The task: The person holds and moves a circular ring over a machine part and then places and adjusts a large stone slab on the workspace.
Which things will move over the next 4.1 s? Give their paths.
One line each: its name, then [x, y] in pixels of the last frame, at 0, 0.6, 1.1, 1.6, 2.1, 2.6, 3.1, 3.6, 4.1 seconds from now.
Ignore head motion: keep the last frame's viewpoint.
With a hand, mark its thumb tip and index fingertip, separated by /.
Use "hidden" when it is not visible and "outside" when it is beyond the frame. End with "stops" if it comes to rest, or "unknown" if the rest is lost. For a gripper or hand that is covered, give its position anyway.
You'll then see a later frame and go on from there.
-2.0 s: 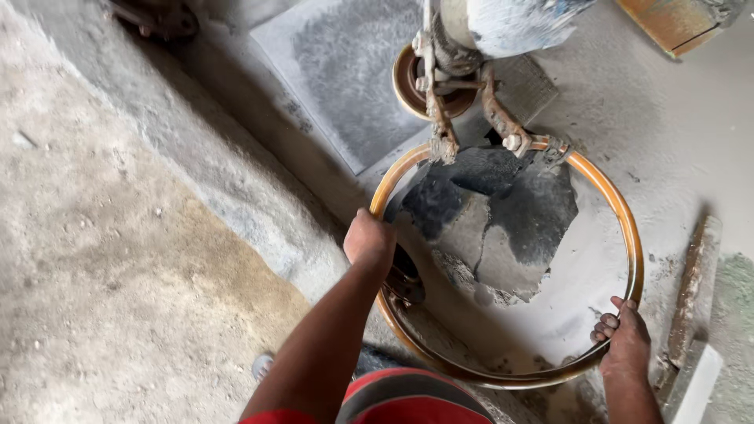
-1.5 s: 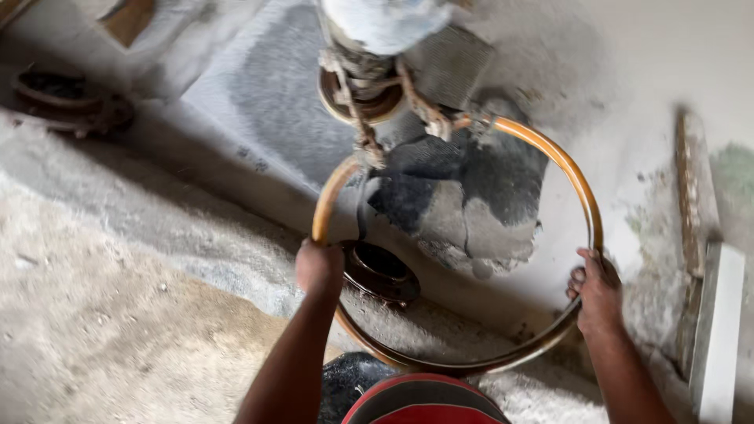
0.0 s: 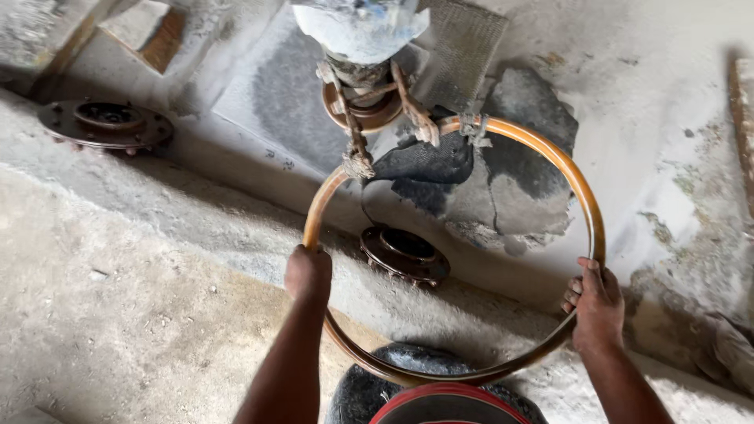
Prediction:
polishing machine with orange ring handle: [412, 159] [376, 172] [338, 181] [321, 182] [306, 186] [295, 179] [269, 159] [254, 149] [270, 144]
round yellow-rimmed grinding disc: [363, 97] [319, 97] [307, 93] [337, 88] [340, 89] [337, 82] [317, 64] [302, 53] [298, 43]
left hand: [319, 248]/[311, 254] [277, 257]/[268, 267] [232, 258]/[224, 269] [203, 249]/[190, 265] [185, 251]/[171, 264] [173, 236]/[158, 248] [122, 208]/[107, 216] [105, 190]/[90, 200] [220, 164]/[198, 146]
right hand: [591, 262]/[579, 263] [541, 293]/[529, 291] [488, 315]/[479, 314] [468, 259]/[475, 244] [431, 245]/[444, 220] [417, 236]/[429, 218] [383, 226]/[397, 203] [370, 218]/[388, 198] [383, 216]/[391, 213]

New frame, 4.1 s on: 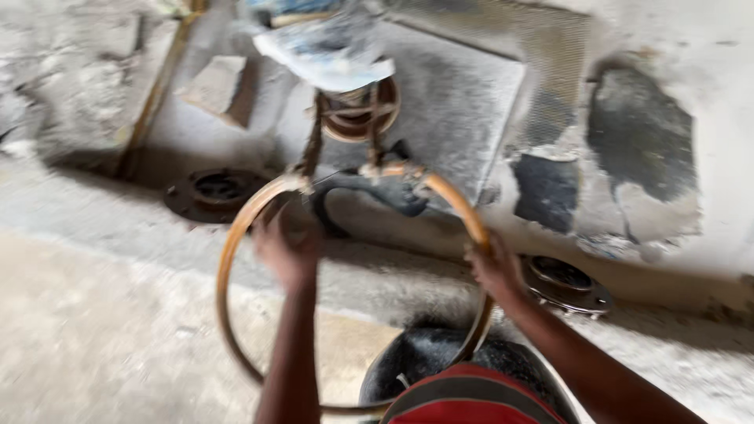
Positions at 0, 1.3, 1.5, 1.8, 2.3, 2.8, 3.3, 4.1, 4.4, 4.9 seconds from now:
polishing machine with orange ring handle: [348, 186] [418, 130] [399, 138] [383, 134] [389, 138] [381, 150] [344, 129] [150, 88] [101, 86] [101, 86]
round yellow-rimmed grinding disc: [359, 106] [356, 79] stops
left hand: [307, 218]/[286, 205] [389, 68]/[363, 23] [379, 235]/[371, 239] [390, 318]/[381, 317] [431, 355]/[414, 359] [400, 385]/[386, 371] [381, 319]/[359, 318] [156, 227]/[166, 244] [236, 244]/[206, 242] [391, 208]/[375, 207]
right hand: [469, 243]/[478, 236] [559, 267]/[582, 247] [556, 261]/[567, 246] [582, 254]/[538, 241] [634, 243]/[584, 222] [623, 207]/[576, 207] [488, 206]/[478, 211] [409, 289]/[407, 266] [463, 275]/[469, 267] [474, 218]/[483, 214]

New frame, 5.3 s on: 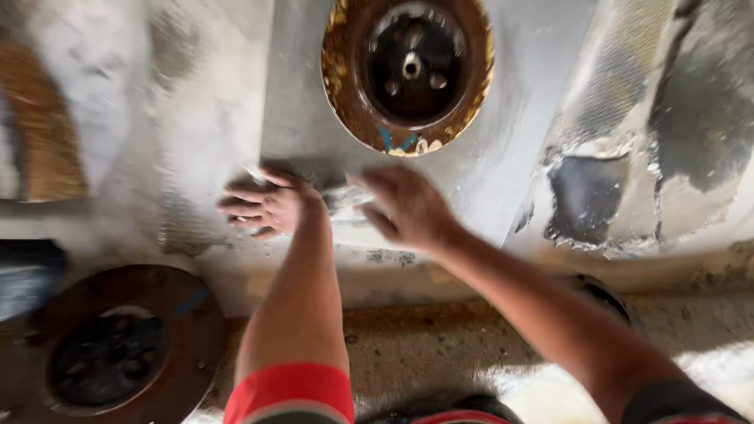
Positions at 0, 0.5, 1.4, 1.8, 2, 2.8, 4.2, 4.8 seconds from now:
round yellow-rimmed grinding disc: [408, 68] [478, 127] [654, 271] outside stops
square gray stone slab: [418, 94] [418, 94] [418, 94] [418, 94] [418, 94] [585, 212] [705, 217] [561, 332]
left hand: [257, 163]/[220, 188] [265, 202]/[235, 231] [302, 229]/[279, 246] [316, 235]/[294, 257] [321, 238]/[290, 260] [477, 266]/[430, 238] [532, 306]/[486, 288] outside/[418, 397]

